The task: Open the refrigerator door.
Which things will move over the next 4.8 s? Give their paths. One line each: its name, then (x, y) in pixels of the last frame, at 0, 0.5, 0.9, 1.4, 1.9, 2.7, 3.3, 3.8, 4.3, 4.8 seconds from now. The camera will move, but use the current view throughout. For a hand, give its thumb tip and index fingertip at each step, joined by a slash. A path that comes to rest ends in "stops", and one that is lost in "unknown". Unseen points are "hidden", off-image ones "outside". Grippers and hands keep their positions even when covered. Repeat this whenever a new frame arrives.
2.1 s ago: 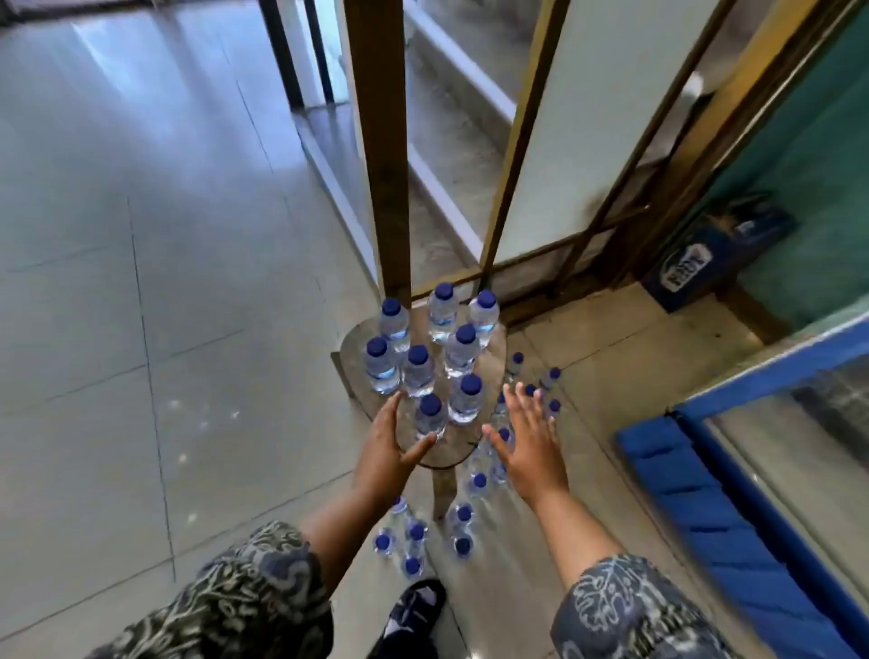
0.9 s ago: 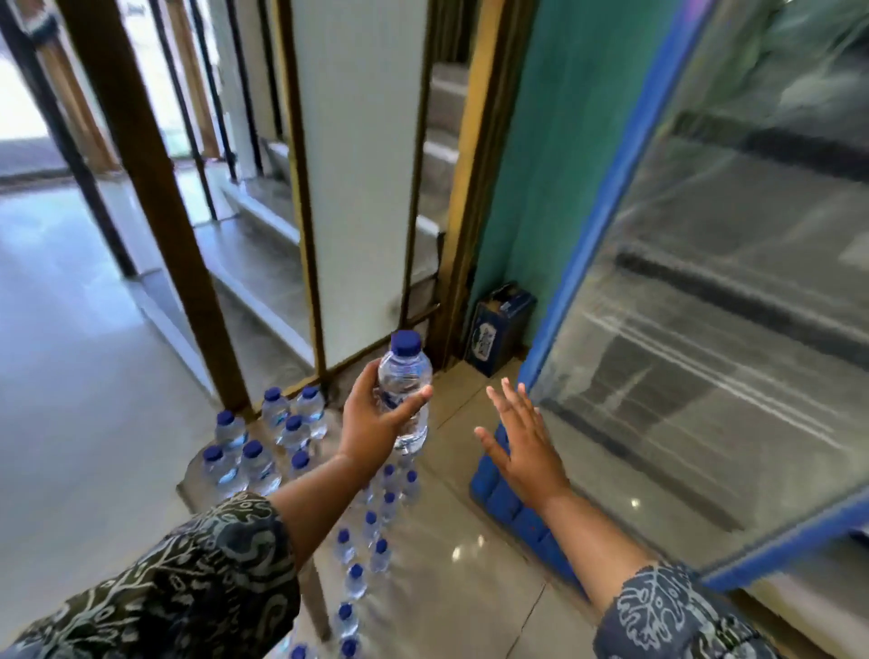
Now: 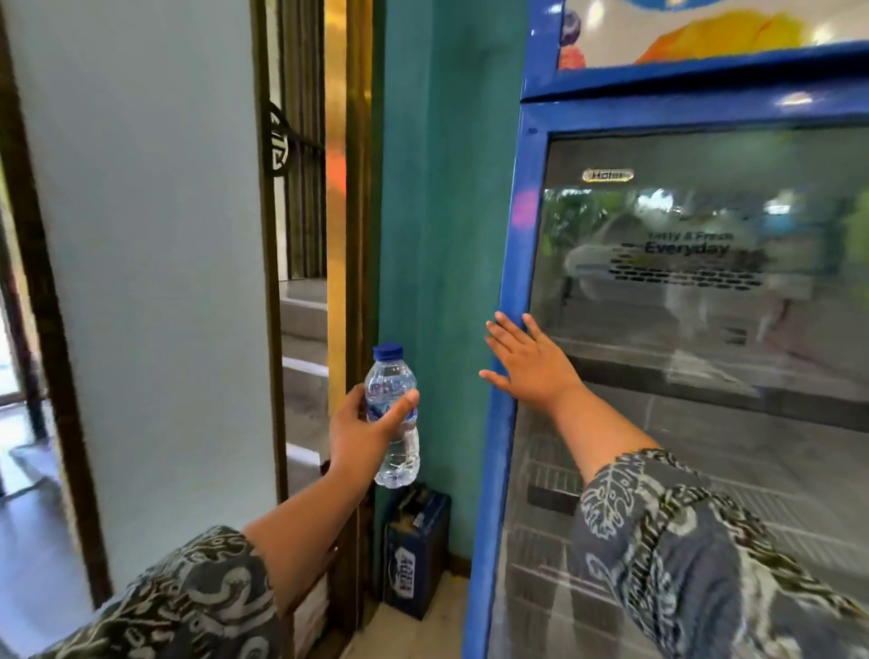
blue-framed glass refrigerator door: (693, 387) (708, 388) (731, 403) outside outside hidden hidden hidden outside outside
small water bottle with blue cap: (392, 414) (406, 429) (377, 456) outside outside hidden hidden hidden hidden (667, 447)
left hand: (418, 396)/(397, 387) (429, 415)/(407, 399) (410, 438)/(379, 424) outside unknown
right hand: (490, 382)/(510, 375) (485, 387)/(504, 365) (479, 395)/(493, 382) (561, 650)/(571, 527) unknown

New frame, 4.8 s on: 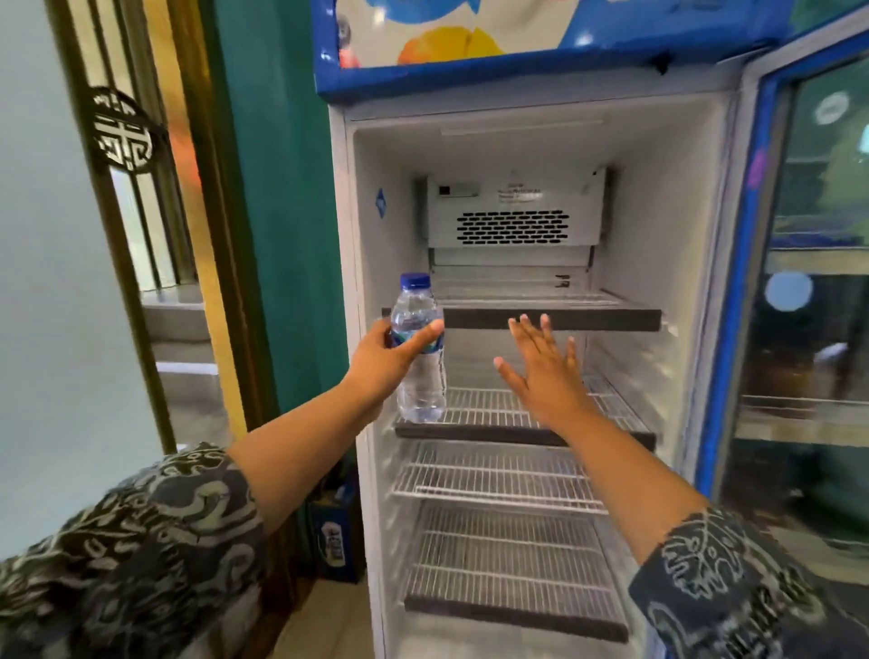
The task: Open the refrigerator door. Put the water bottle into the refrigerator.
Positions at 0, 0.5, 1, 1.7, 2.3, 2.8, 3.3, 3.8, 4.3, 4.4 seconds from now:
small water bottle with blue cap: (418, 348) (457, 253) (489, 269) (515, 267) (595, 263) (604, 264) stops
left hand: (440, 324)/(424, 318) (472, 236)/(457, 240) (506, 251)/(490, 253) (495, 272)/(481, 257) (535, 305)/(526, 292) (535, 305)/(528, 298) (534, 306)/(527, 298) (533, 303)/(527, 293) (484, 286)/(480, 272) (471, 301)/(459, 286)
right hand: (498, 358)/(514, 316) (509, 266)/(516, 248) (532, 269)/(530, 265) (499, 256)/(513, 243) (578, 255)/(602, 237) (587, 257)/(603, 225) (595, 246)/(607, 227) (591, 232)/(608, 219) (512, 249)/(522, 230) (488, 273)/(496, 253)

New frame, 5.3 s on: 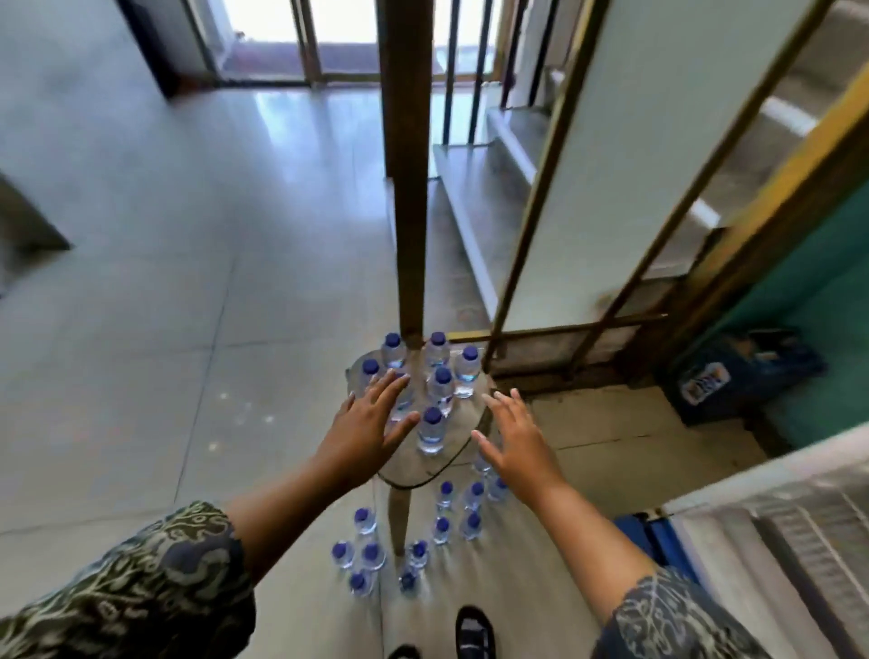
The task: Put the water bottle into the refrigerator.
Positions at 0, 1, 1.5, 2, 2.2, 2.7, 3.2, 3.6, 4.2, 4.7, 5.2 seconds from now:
small water bottle with blue cap: (402, 398) (403, 399) (446, 383) outside hidden hidden hidden hidden hidden hidden hidden
small water bottle with blue cap: (430, 431) (437, 424) (535, 421) hidden hidden hidden hidden hidden hidden hidden hidden
left hand: (422, 412)/(410, 370) (416, 402)/(404, 386) (459, 372)/(456, 343) outside unknown
right hand: (472, 431)/(483, 393) (428, 444)/(437, 415) (534, 428)/(558, 387) outside unknown

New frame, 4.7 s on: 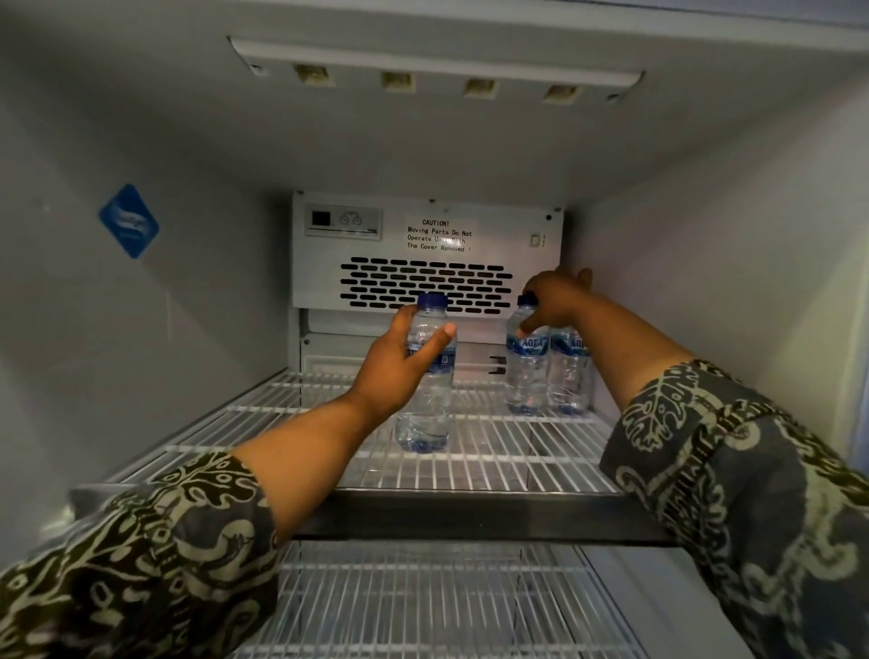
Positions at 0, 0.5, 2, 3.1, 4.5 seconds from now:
small water bottle with blue cap: (426, 372) (428, 372) (492, 354) (495, 362) (495, 362)
left hand: (449, 327)/(439, 307) (452, 328)/(443, 308) (515, 315)/(491, 297) (430, 382)/(422, 332) unknown
right hand: (517, 332)/(531, 297) (525, 330)/(532, 291) (546, 291)/(535, 311) (456, 354)/(468, 327) unknown

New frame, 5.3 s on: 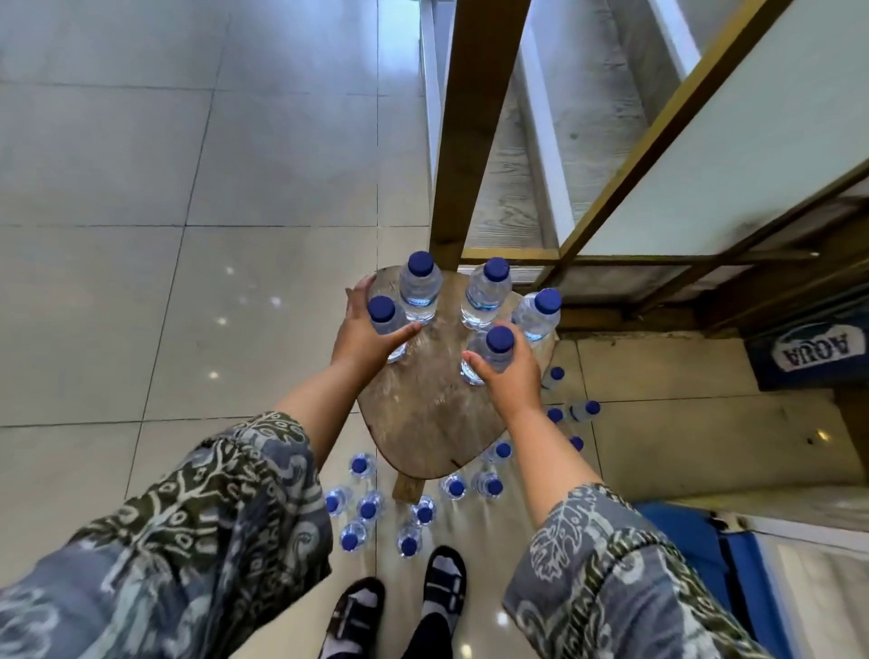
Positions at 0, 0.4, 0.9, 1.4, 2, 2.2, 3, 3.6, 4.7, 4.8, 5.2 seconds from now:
small water bottle with blue cap: (387, 326) (383, 372) outside hidden hidden hidden hidden hidden hidden hidden hidden
small water bottle with blue cap: (489, 353) (497, 398) hidden hidden hidden hidden hidden hidden hidden hidden hidden
left hand: (421, 325)/(376, 278) (415, 372)/(384, 333) unknown
right hand: (465, 353)/(495, 324) (470, 397)/(497, 359) unknown

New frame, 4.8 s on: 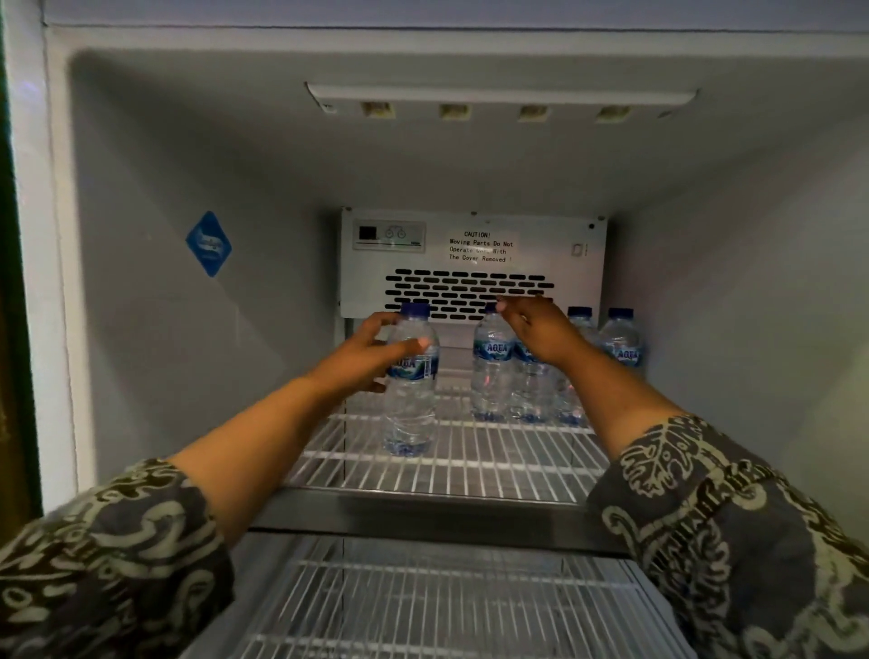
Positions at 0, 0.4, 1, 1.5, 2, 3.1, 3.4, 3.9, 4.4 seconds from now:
small water bottle with blue cap: (411, 378) (434, 365) (449, 360) (452, 359) (453, 358) hidden hidden hidden hidden
left hand: (423, 341)/(410, 318) (449, 327)/(423, 311) (467, 327)/(438, 310) (474, 329)/(443, 312) (456, 303)/(438, 310) unknown
right hand: (499, 306)/(495, 305) (504, 307)/(501, 296) (502, 308)/(497, 300) (502, 303)/(494, 303) (512, 297)/(513, 279) unknown

